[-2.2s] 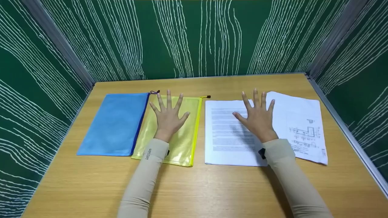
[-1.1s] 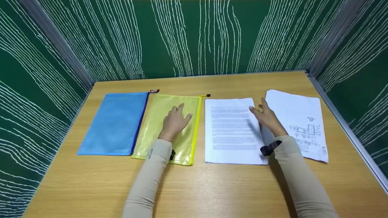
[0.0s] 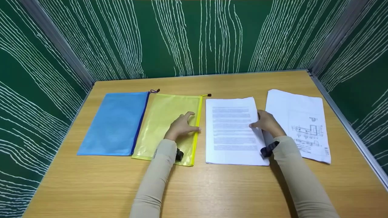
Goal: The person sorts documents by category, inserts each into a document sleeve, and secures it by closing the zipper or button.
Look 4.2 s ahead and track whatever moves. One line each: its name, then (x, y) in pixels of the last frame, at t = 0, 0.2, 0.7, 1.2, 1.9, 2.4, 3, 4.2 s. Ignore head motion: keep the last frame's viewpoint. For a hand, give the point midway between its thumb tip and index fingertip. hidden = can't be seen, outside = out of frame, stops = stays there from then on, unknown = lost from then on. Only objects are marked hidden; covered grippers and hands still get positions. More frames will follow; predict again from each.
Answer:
white printed text document: (234, 130) (234, 130) (234, 130) (234, 128) (235, 127) (231, 126) (226, 126) (223, 125)
left hand: (206, 120) (205, 119) (204, 121) (201, 120) stops

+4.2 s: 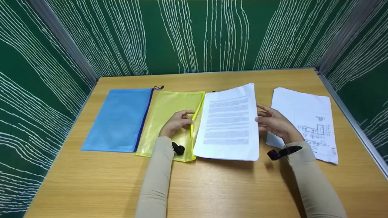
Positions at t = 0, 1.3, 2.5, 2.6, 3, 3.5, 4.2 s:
yellow translucent zipper pouch: (172, 125) (172, 125) (175, 126) (176, 126) (179, 126) (181, 126) (184, 126)
white printed text document: (227, 123) (224, 124) (221, 124) (220, 124) (217, 124) (215, 124) (212, 124)
left hand: (203, 116) (203, 117) (208, 118) (208, 117) (210, 116) (212, 116) (215, 115)
right hand: (262, 110) (258, 112) (253, 112) (252, 113) (249, 113) (247, 114) (244, 114)

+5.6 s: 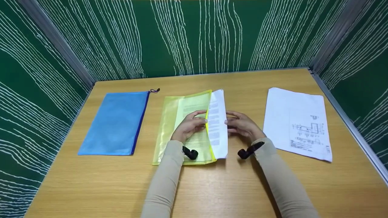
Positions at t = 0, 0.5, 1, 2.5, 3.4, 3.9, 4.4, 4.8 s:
yellow translucent zipper pouch: (187, 128) (188, 129) (191, 128) (193, 130) stops
white printed text document: (201, 126) (198, 127) (195, 127) (193, 130) stops
left hand: (215, 115) (217, 114) (218, 114) (221, 116) (225, 119) (227, 119) (224, 111) (222, 106)
right hand: (233, 115) (229, 117) (227, 117) (224, 119) (233, 116) (235, 112) (238, 104) (236, 99)

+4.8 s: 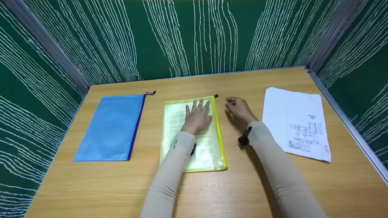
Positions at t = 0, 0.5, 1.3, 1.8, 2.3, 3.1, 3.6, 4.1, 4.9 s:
right hand: (233, 100) (231, 97) (224, 98) (225, 98) (228, 101) (231, 97) (233, 99) stops

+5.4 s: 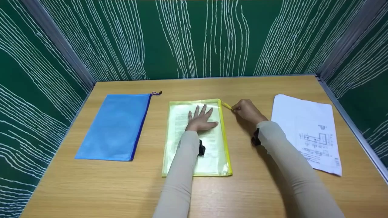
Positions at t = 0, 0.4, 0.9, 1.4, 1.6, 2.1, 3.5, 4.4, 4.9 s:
right hand: (240, 109) (240, 111) (240, 112) (238, 112) (241, 114) (244, 117) (242, 121) (243, 126) (245, 131)

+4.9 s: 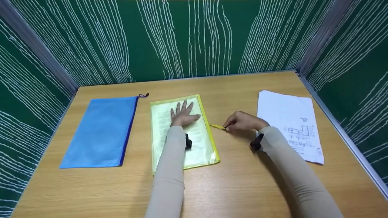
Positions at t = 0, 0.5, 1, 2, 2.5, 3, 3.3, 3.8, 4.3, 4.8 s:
right hand: (233, 128) (235, 134) (237, 136) (241, 145) (245, 153) (247, 155) (246, 155) (247, 154) (241, 142) (235, 123)

